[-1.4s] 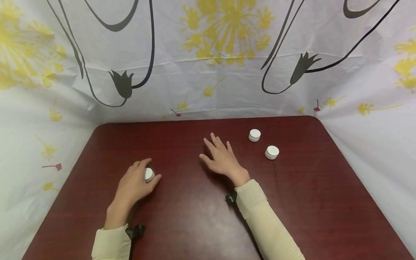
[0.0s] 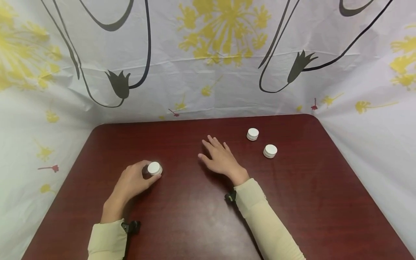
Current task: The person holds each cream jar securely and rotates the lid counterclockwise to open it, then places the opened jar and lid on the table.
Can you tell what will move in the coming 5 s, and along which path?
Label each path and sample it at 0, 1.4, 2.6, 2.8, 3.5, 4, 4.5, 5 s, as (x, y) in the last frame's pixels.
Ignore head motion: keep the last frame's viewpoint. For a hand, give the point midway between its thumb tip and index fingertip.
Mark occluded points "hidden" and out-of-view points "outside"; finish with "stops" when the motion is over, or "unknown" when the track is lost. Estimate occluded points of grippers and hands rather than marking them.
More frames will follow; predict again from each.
small white cream jar: (155, 170) (171, 163) (191, 154) (194, 153) stops
round white jar lid: (154, 167) (171, 159) (191, 150) (195, 149) (202, 148) stops
left hand: (160, 171) (176, 163) (196, 155) (199, 153) (203, 152) (205, 153) (203, 154) (201, 155)

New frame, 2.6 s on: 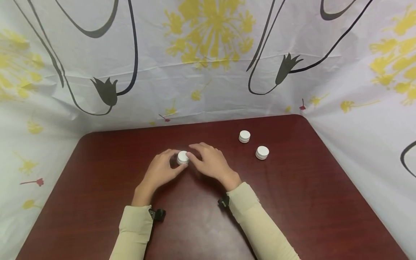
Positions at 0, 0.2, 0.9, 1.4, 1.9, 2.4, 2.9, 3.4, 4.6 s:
small white cream jar: (183, 159) (186, 157) stops
round white jar lid: (183, 155) (187, 154) (194, 152) stops
left hand: (189, 160) (192, 158) stops

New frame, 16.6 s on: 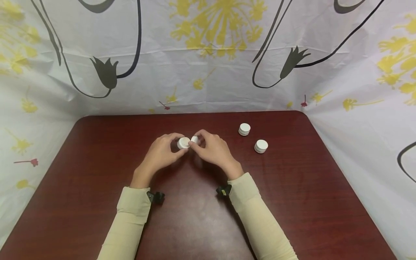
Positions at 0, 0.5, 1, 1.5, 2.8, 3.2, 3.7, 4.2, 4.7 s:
left hand: (190, 145) (189, 146) (188, 149) (186, 149) (188, 145) (192, 142) (202, 143) (215, 144) (228, 145)
right hand: (196, 142) (198, 145) (196, 146) (196, 148) (198, 144) (203, 144) (215, 140) (231, 140) (244, 139)

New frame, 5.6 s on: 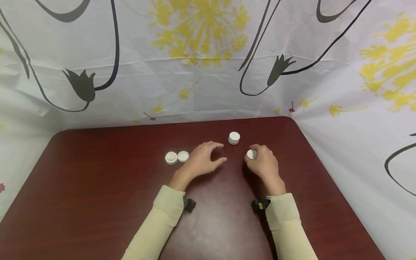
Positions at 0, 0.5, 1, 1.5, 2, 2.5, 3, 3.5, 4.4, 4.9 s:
small white cream jar with lid: (252, 155) (252, 156) (251, 155) (243, 155) (230, 153) (223, 152) (220, 153) stops
right hand: (252, 151) (254, 154) (254, 153) (245, 152) (232, 152) (225, 150) (226, 143) (227, 148) (225, 150) (226, 145)

